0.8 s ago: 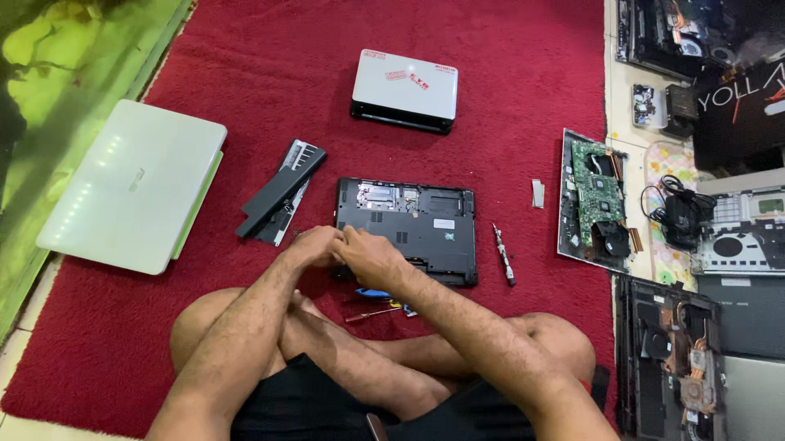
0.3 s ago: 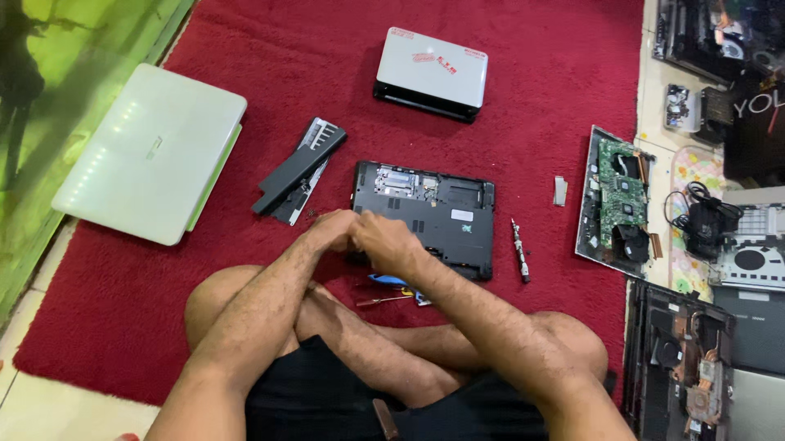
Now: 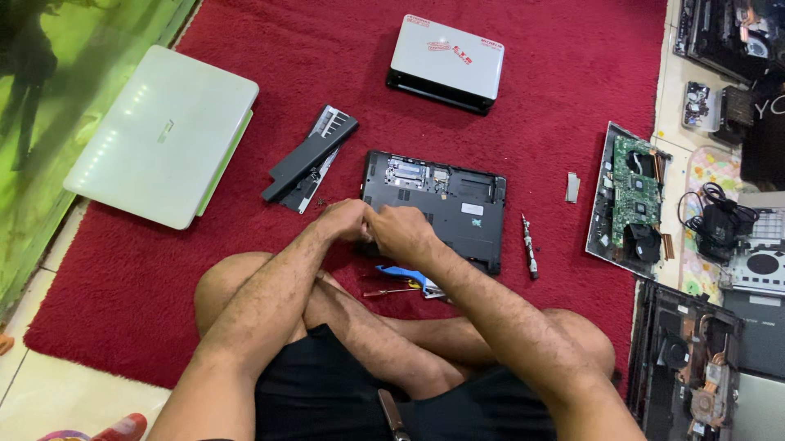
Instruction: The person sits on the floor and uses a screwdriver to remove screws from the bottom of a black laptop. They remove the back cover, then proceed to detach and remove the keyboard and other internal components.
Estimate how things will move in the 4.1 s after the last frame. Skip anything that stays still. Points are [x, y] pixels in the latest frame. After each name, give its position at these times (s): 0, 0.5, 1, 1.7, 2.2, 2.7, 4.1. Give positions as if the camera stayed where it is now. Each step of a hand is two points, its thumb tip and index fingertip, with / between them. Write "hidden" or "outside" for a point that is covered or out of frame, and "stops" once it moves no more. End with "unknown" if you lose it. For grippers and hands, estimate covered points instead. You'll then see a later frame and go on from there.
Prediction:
small screwdriver: [369, 220] [371, 217] [370, 221] [390, 197] [377, 171] [362, 178] [362, 173]
left hand: [367, 233]/[371, 235] [368, 236]/[373, 229] [368, 234]/[372, 229] [356, 211]/[356, 212] [313, 188]/[313, 194] [345, 193]/[344, 190] [362, 200]/[358, 192]
right hand: [378, 232]/[370, 208] [384, 246]/[367, 214] [380, 237]/[370, 220] [393, 198]/[396, 198] [382, 170]/[385, 168] [374, 174]/[370, 163] [374, 172]/[360, 151]

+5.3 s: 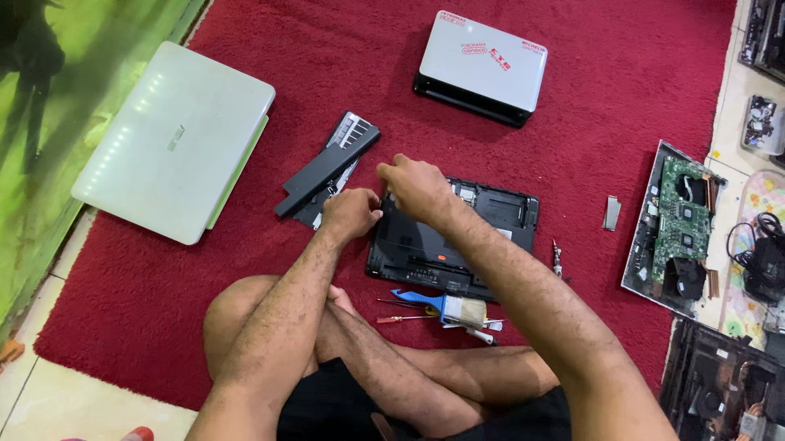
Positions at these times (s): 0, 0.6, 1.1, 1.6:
small screwdriver: [384, 194] [390, 187] [514, 197] [561, 223]
left hand: [378, 213]/[379, 205] [380, 203]/[382, 198] [336, 205]/[340, 211] [365, 210]/[366, 208]
right hand: [391, 191]/[384, 173] [400, 187]/[399, 178] [512, 201]/[514, 191] [570, 222]/[573, 219]

